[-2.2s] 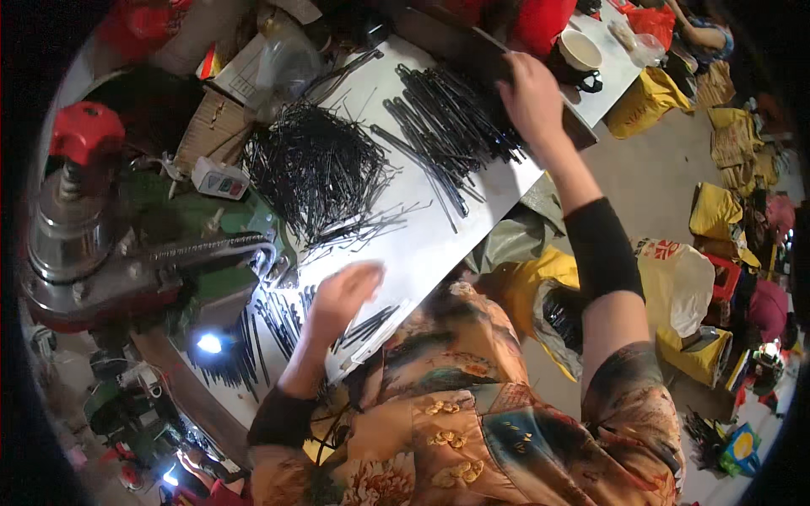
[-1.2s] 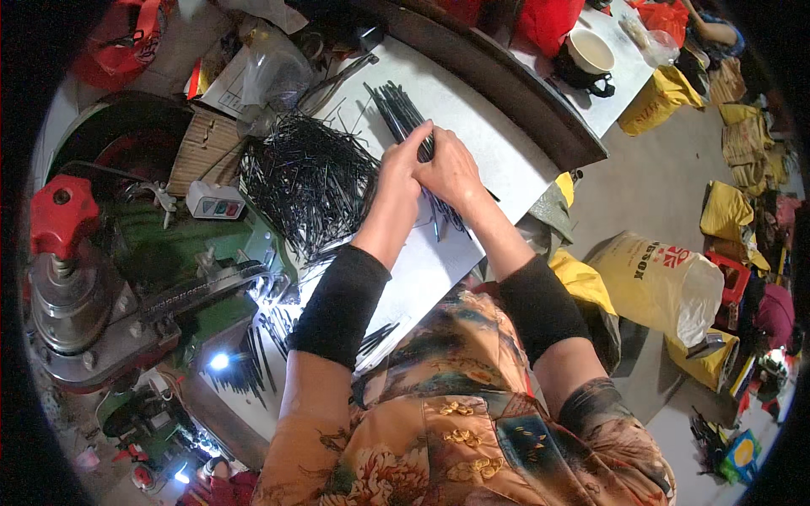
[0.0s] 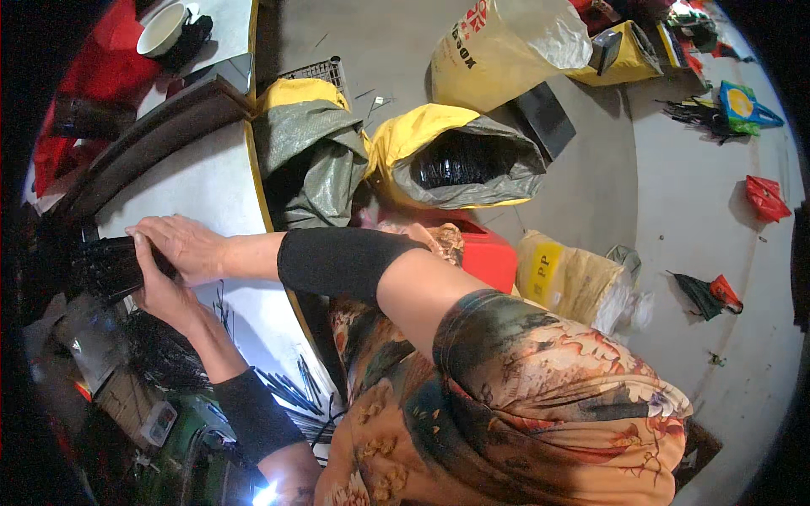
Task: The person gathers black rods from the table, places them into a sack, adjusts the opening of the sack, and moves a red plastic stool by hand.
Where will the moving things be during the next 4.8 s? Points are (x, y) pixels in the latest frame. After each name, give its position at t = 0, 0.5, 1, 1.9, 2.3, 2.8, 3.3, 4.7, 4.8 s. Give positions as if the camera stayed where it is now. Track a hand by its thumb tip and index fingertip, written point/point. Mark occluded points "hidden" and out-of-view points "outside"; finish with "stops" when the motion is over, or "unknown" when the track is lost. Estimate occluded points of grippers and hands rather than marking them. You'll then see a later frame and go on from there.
bundle of black rods: (121, 263) (297, 186) (457, 185) hidden hidden hidden hidden hidden hidden
red plastic stool: (481, 256) (481, 256) (481, 256) (465, 248) (472, 249) (468, 250) (467, 244) (562, 255) (569, 257)
left hand: (143, 239)/(135, 238) (222, 221)/(196, 200) (251, 254)/(228, 239) (246, 260)/(227, 244) (249, 254)/(231, 237) unknown
right hand: (165, 274)/(137, 232) (330, 221)/(313, 166) (450, 201)/(454, 188) (456, 288)/(453, 292) (447, 277)/(446, 286) (457, 286)/(453, 291) (466, 276)/(463, 287) (541, 259)/(547, 269) (544, 259)/(550, 269)

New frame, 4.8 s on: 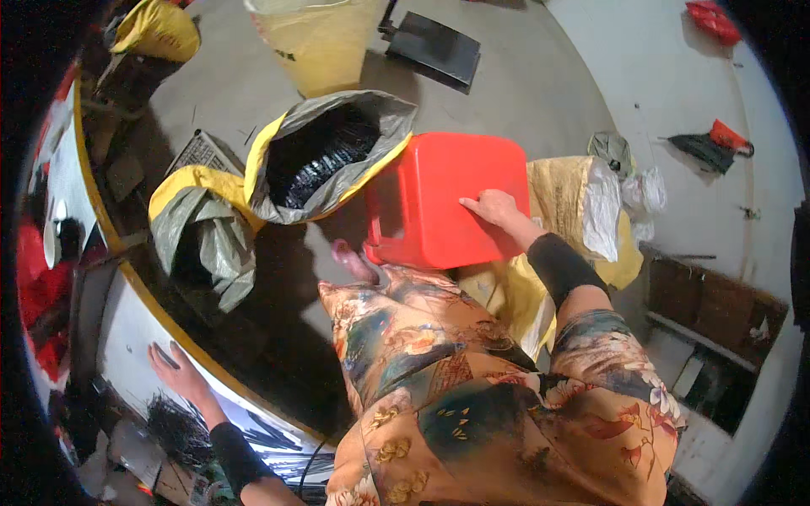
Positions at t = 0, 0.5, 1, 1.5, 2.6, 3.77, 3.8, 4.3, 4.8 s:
red plastic stool: (448, 201) (468, 171) (498, 119) (516, 90) (569, 94) (554, 81) (554, 79) (538, 75) (538, 75)
left hand: (171, 347)/(154, 345) (183, 343)/(159, 348) (179, 367)/(163, 354) (184, 360)/(160, 356) (301, 296)/(304, 302) (381, 235)/(376, 244) (381, 227)/(379, 238) (392, 281)/(395, 290) (461, 289)/(460, 291)
right hand: (466, 202)/(486, 207) (480, 177)/(499, 179) (502, 130)/(517, 136) (541, 95)/(551, 109) (598, 98)/(596, 107) (547, 72)/(544, 76) (542, 71)/(539, 76) (430, 24)/(425, 31) outside/(364, 9)

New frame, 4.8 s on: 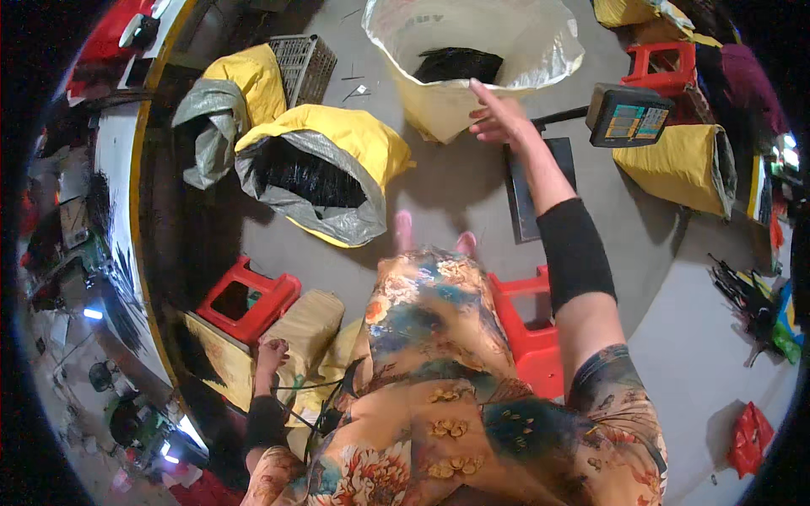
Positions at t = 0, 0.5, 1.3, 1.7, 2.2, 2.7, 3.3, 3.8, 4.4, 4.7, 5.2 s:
yellow sack with grey lining: (321, 170) (321, 170) (327, 166) (338, 169) (361, 193) (397, 208) (387, 203) (399, 207) (439, 223) (441, 227) (499, 265)
large white woven sack: (468, 61) (466, 60) (468, 79) stops
left hand: (284, 345)/(285, 344) (252, 256)/(236, 251) (248, 166)/(241, 173) (257, 175)/(261, 167) (279, 196)/(287, 184) (316, 214)/(322, 209) (297, 194)/(291, 189) (310, 198)/(321, 186) (364, 193)/(373, 185) (358, 201)/(370, 194) (429, 210)/(442, 210)
right hand: (476, 85)/(479, 101) (420, 139)/(440, 112) (417, 192)/(418, 174) (418, 177)/(410, 168) (452, 208)/(442, 197) (492, 226)/(485, 216) (485, 228)/(482, 221) (494, 235)/(486, 230) (516, 274)/(511, 272) (513, 279)/(507, 280) (570, 325)/(566, 327)

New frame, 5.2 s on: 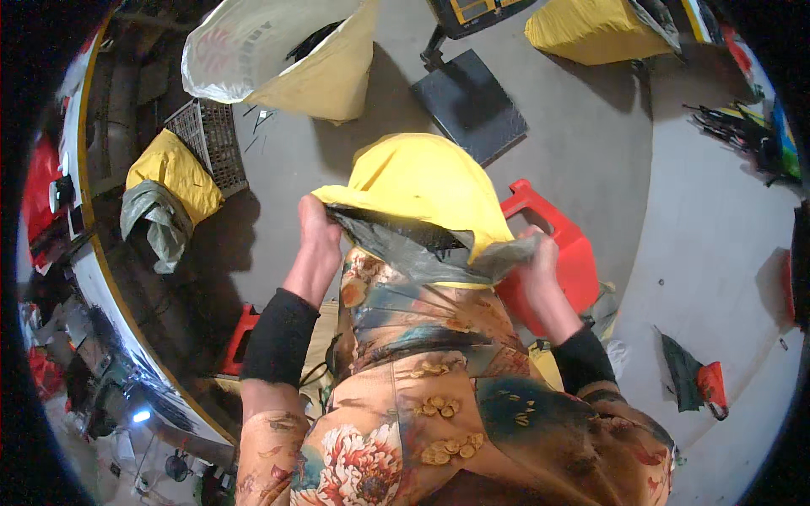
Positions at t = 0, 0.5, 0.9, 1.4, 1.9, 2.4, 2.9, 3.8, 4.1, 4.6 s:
yellow sack with grey lining: (421, 209) (487, 199) (510, 180) (514, 165) (507, 145) (521, 122) (525, 127) (532, 130) stops
left hand: (318, 196)/(333, 188) (457, 146)/(465, 145) (484, 103)/(495, 105) (484, 92)/(498, 93) (435, 94)/(449, 95) (441, 108)/(450, 103) (444, 114)/(445, 104) (372, 144)/(371, 129) (339, 198)/(339, 202) (371, 175)/(370, 177)
right hand: (534, 235)/(528, 239) (553, 275)/(551, 280) (579, 234)/(578, 238) (586, 213)/(584, 215) (599, 157)/(596, 154) (618, 105)/(616, 102) (622, 115)/(619, 108) (638, 208)/(630, 207) (602, 225)/(594, 226) (584, 221)/(574, 222)

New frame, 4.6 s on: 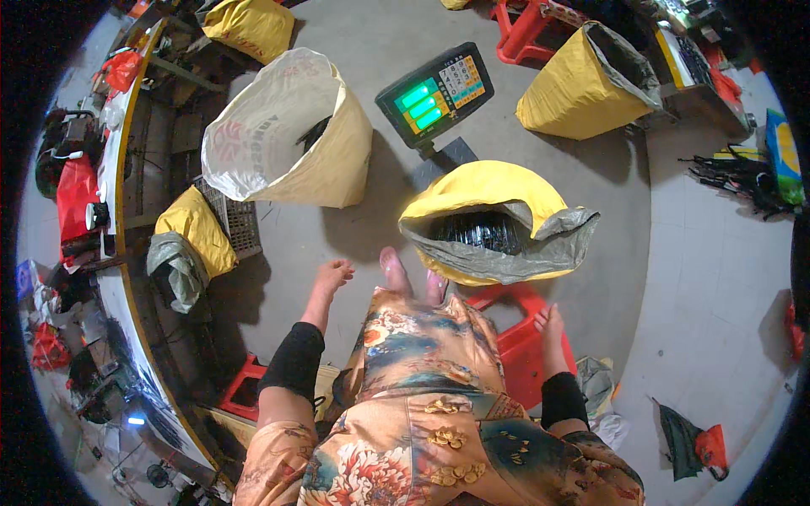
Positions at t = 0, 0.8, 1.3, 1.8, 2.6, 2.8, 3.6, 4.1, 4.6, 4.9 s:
left hand: (348, 265)/(350, 265) (347, 275)/(350, 277) (345, 277)/(347, 280) (342, 281)/(344, 284) (337, 281)/(337, 282) (341, 279)/(342, 280) (360, 260)/(361, 264) stops
right hand: (555, 305)/(548, 305) (525, 317)/(518, 322) (516, 314)/(513, 317) (509, 311)/(506, 312) (491, 319)/(495, 311) (493, 311)/(493, 310) (504, 317)/(500, 317) (500, 306)/(497, 306) stops

